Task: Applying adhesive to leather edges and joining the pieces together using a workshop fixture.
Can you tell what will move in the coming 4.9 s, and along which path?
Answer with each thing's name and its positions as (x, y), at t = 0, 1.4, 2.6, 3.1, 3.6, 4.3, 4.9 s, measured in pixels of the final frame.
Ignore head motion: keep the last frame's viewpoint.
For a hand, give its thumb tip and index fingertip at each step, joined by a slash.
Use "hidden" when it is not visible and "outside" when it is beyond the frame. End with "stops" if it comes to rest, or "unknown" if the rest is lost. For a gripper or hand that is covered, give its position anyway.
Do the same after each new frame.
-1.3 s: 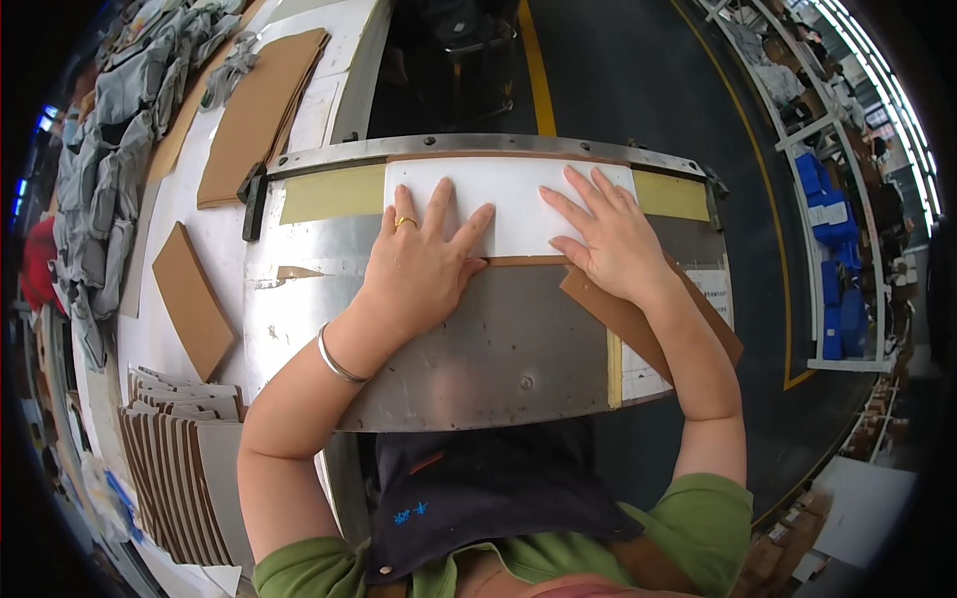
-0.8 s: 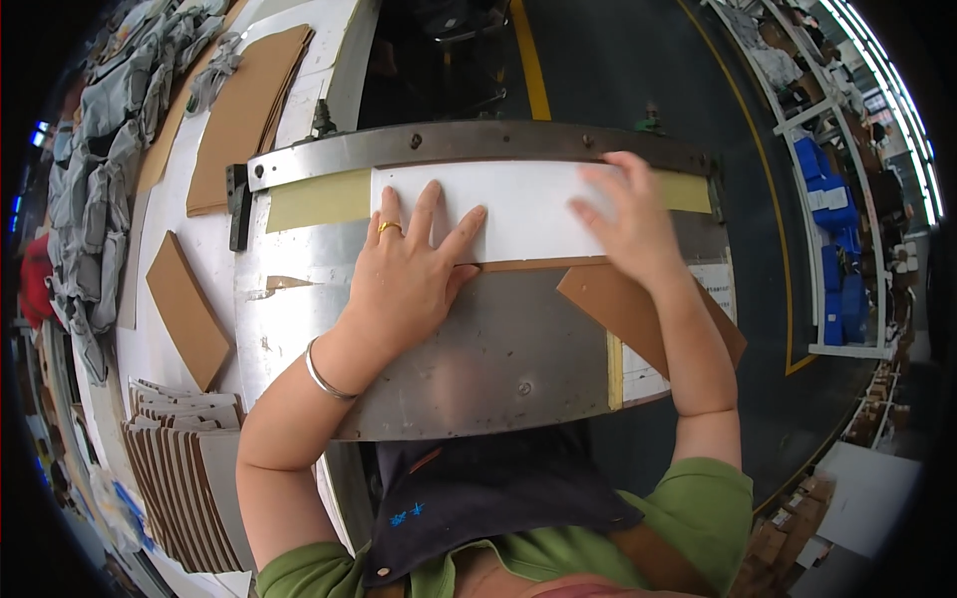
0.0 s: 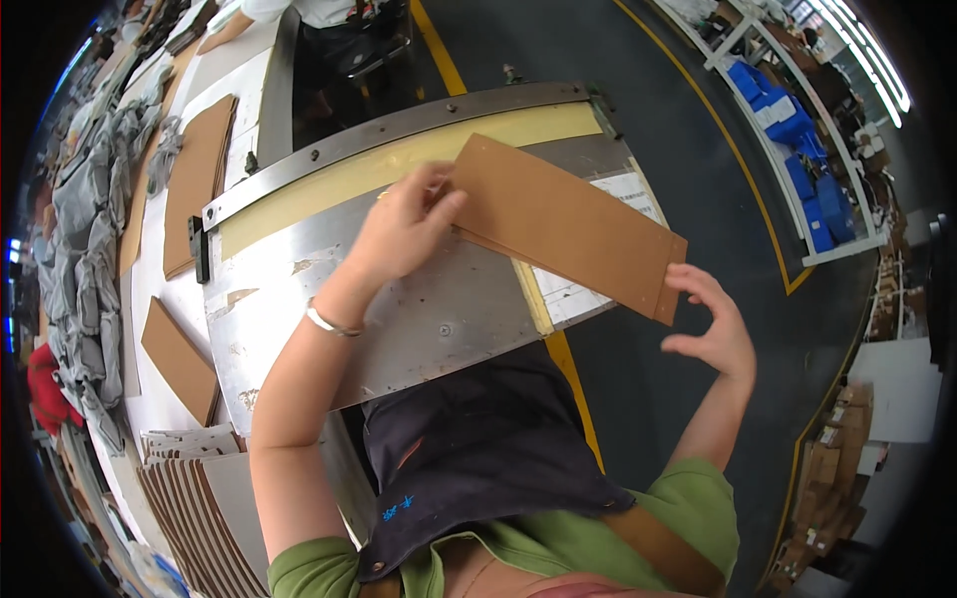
brown leather panel with white backing: (568, 227) (145, 335) (171, 353) stops
stack of white-backed leather panels: (232, 516) (232, 516) (264, 514) (284, 534) (292, 335) (308, 326) (288, 355)
brown leather panel with white backing: hidden hidden hidden hidden (338, 474) (263, 526) (413, 161)
left hand: (455, 198)/(451, 172) (142, 349)/(140, 342) (274, 568)/(273, 578) outside (315, 452)/(240, 429) (255, 575)/(239, 559) (392, 241)/(412, 210)
right hand: (666, 345)/(672, 282) (254, 286)/(243, 260) (249, 463)/(221, 426) (262, 507)/(238, 510) (357, 251)/(362, 219) (375, 224)/(367, 197) (560, 55)/(497, 73)

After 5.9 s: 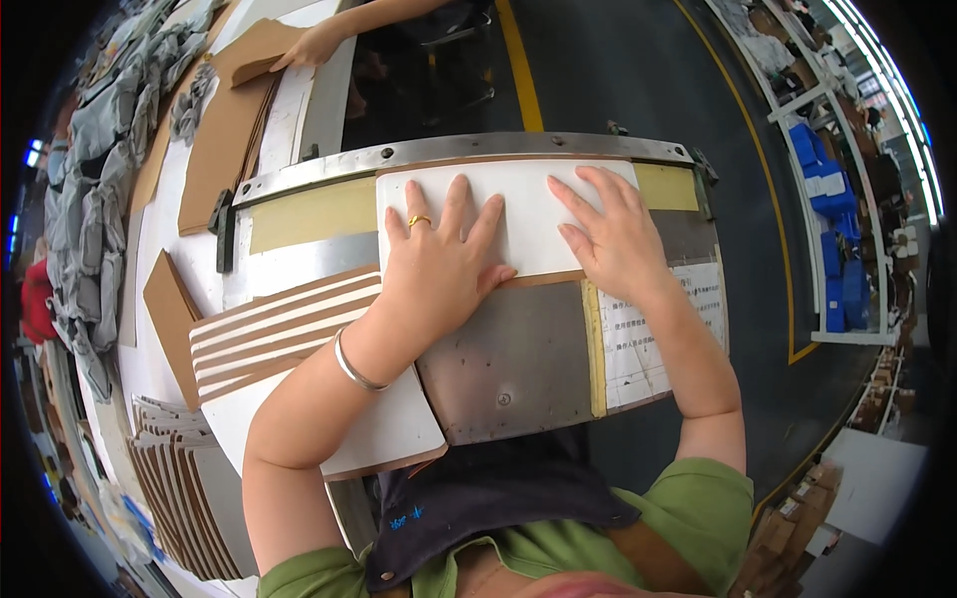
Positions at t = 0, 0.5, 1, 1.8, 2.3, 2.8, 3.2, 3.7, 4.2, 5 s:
brown leather panel with white backing: (508, 221) (510, 225) (587, 329) (540, 206) (542, 215) (568, 280) (575, 281) (615, 328) (621, 336) (621, 336)
left hand: (498, 266)/(495, 200) (496, 267)/(493, 200) (549, 364)/(581, 336) (491, 258)/(484, 193) (504, 259)/(508, 195) (505, 336)/(533, 271) (338, 450)/(323, 406) (354, 456)/(314, 408) (245, 421)/(218, 398) (224, 409)/(212, 389)
right hand: (565, 226)/(554, 183) (563, 224)/(555, 182) (616, 256)/(599, 226) (596, 224)/(593, 178) (599, 218)/(591, 178) (579, 244)/(581, 186) (601, 271)/(597, 201) (621, 395)/(620, 347) (355, 386)/(323, 349) (334, 454)/(287, 423)

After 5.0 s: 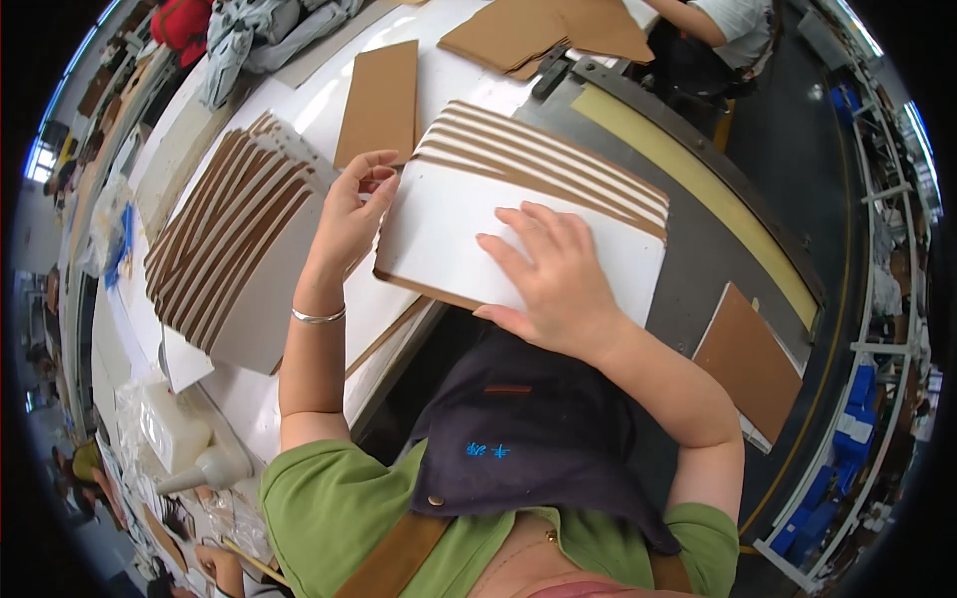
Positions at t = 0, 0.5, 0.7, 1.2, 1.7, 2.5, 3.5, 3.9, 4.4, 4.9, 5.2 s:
brown leather panel with white backing: hidden hidden (507, 253) (844, 210) (734, 256) (724, 252) (728, 286) (789, 258) (732, 247) (726, 248) (722, 250)
left hand: (398, 182)/(397, 159) (373, 284)/(365, 272) (426, 328)/(434, 316) (481, 314)/(505, 256) (697, 259)/(726, 220) (699, 277)/(726, 236) (693, 295)/(733, 268) (753, 294)/(789, 259) (683, 301)/(708, 271) (696, 266)/(728, 241) (695, 265)/(727, 241)
right hand: (492, 299)/(494, 235) (478, 302)/(479, 283) (484, 294)/(487, 287) unknown

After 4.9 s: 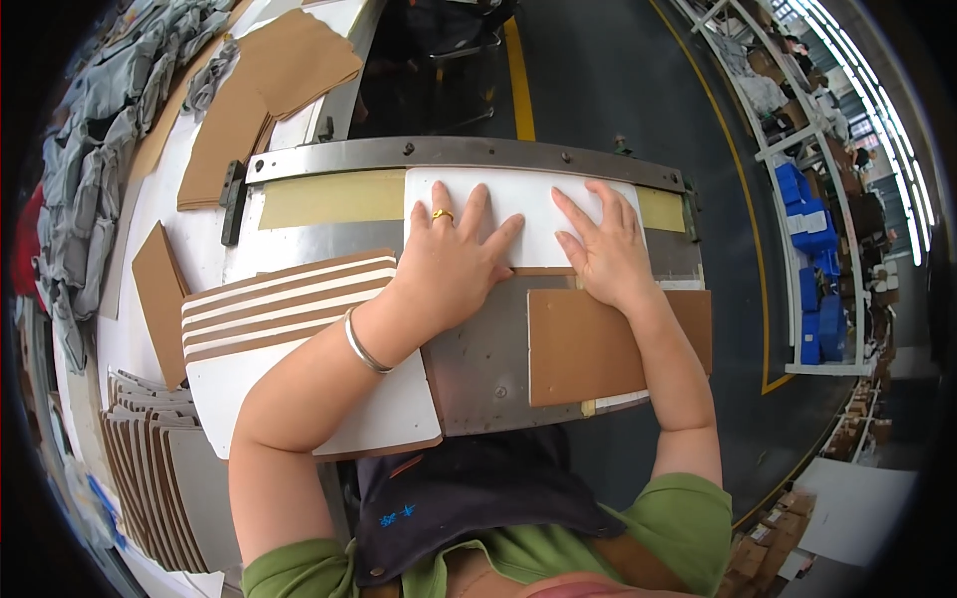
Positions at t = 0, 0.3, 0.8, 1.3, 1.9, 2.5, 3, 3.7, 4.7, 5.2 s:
stack of white-backed leather panels: (307, 356) (307, 356) (307, 356) (308, 358) (267, 357) stops
brown leather panel with white backing: (525, 220) (521, 226) (610, 201) (605, 334) (613, 368) stops
brown leather panel with white backing: hidden hidden hidden (310, 397) hidden (500, 228) (501, 221) (510, 234) (557, 256) (497, 215)
left hand: (497, 268)/(516, 217) (494, 270)/(514, 219) (427, 359)/(451, 272) (306, 433)/(320, 395) (107, 319)/(81, 278) (474, 282)/(476, 231) (479, 268)/(485, 209) (493, 296)/(504, 236) (524, 301)/(546, 239) (470, 260)/(473, 202)
right hand: (561, 236)/(557, 194) (579, 221)/(586, 187) (764, 270)/(777, 251) (688, 349)/(670, 346) (347, 431)/(314, 398) (548, 251)/(550, 213) (550, 231)/(544, 190) (532, 215)/(542, 176) (594, 269)/(600, 226) (554, 234)/(556, 191)

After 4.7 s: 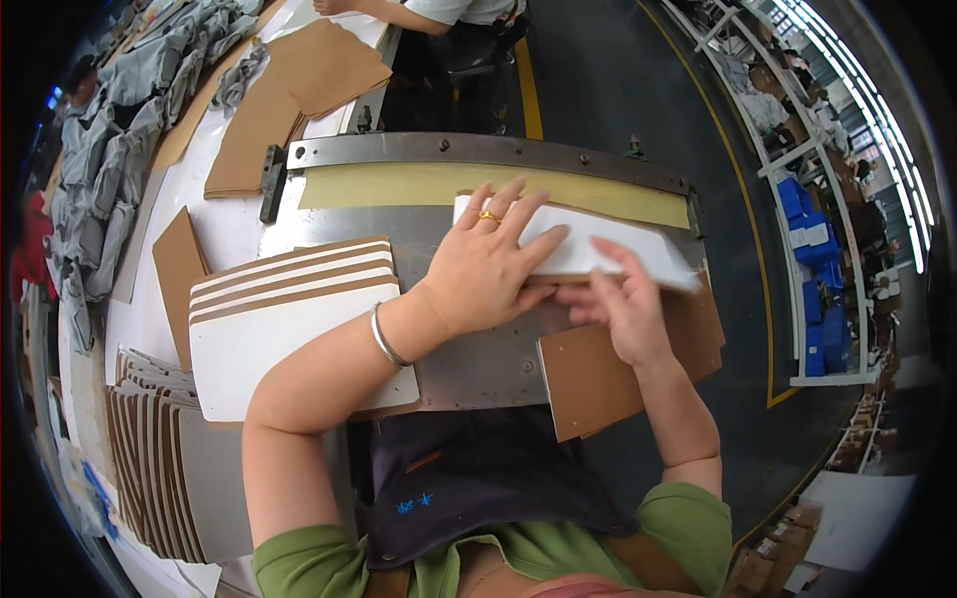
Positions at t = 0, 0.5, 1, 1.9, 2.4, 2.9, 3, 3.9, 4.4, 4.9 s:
brown leather panel with white backing: (576, 242) (519, 213) (518, 218) (633, 284) (634, 362) stops
brown leather panel with white backing: hidden hidden hidden (301, 345) (272, 313) (495, 145) (528, 215) (514, 222) (512, 231) (534, 247)
left hand: (545, 287)/(565, 229) (493, 255)/(497, 201) (489, 261)/(497, 205) (292, 402)/(304, 349) (237, 371)/(238, 348) (421, 230)/(436, 164) (527, 253)/(546, 198) (521, 270)/(512, 202) (520, 272)/(511, 201) (542, 299)/(562, 233)
right hand: (607, 257)/(611, 222) (569, 234)/(570, 195) (572, 234)/(570, 196) (722, 327)/(724, 322) (437, 398)/(399, 360) (450, 461)/(425, 437) (505, 448)/(491, 425) (571, 227)/(559, 196) (571, 224)/(558, 196) (548, 204)/(547, 169)

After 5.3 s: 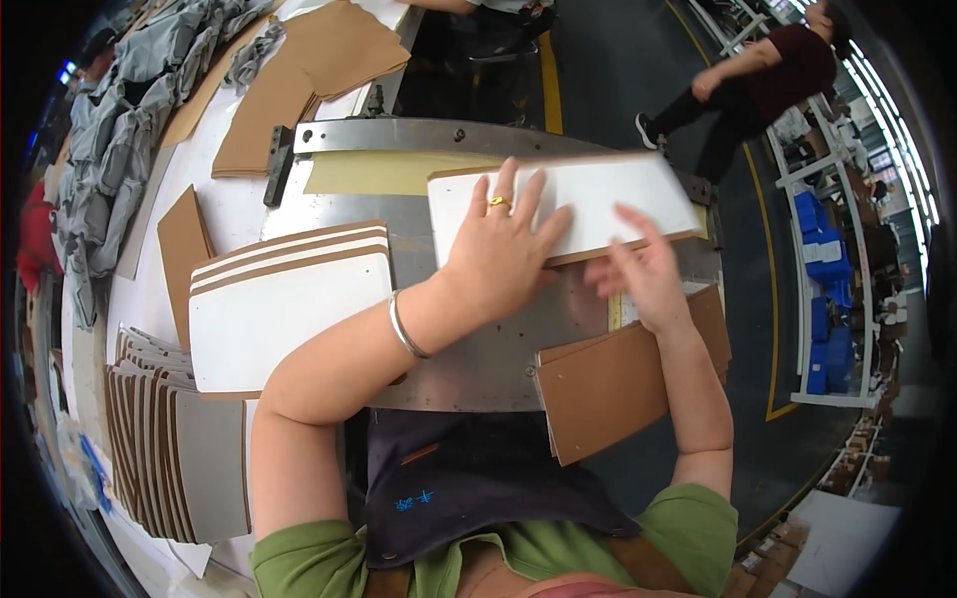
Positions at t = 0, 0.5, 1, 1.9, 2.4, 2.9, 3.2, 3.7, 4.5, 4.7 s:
stack of white-backed leather panels: (292, 309) (292, 309) (292, 309) (303, 308) (301, 315) (303, 309) (312, 299) (291, 307) stops
brown leather panel with white backing: (565, 209) (536, 209) (534, 216) (604, 354) (602, 375) stops
brown leather panel with white backing: hidden hidden hidden (300, 329) (292, 335) (125, 245) (146, 101) (548, 215) (549, 244) (562, 234)
left hand: (545, 275)/(569, 207) (518, 259)/(545, 214) (516, 260)/(544, 215) (288, 381)/(297, 326) (286, 380)/(293, 355) (111, 340)/(109, 321) (151, 156)/(139, 96) (535, 264)/(545, 215) (545, 290)/(562, 240) (550, 291)/(573, 241)
right hand: (611, 246)/(608, 218) (576, 234)/(569, 198) (598, 219)/(603, 183) (700, 332)/(685, 325) (398, 446)/(384, 452) (371, 363)/(343, 312) (379, 401)/(343, 356) (595, 245)/(590, 215) (562, 211)/(570, 181) (572, 191)/(580, 168)

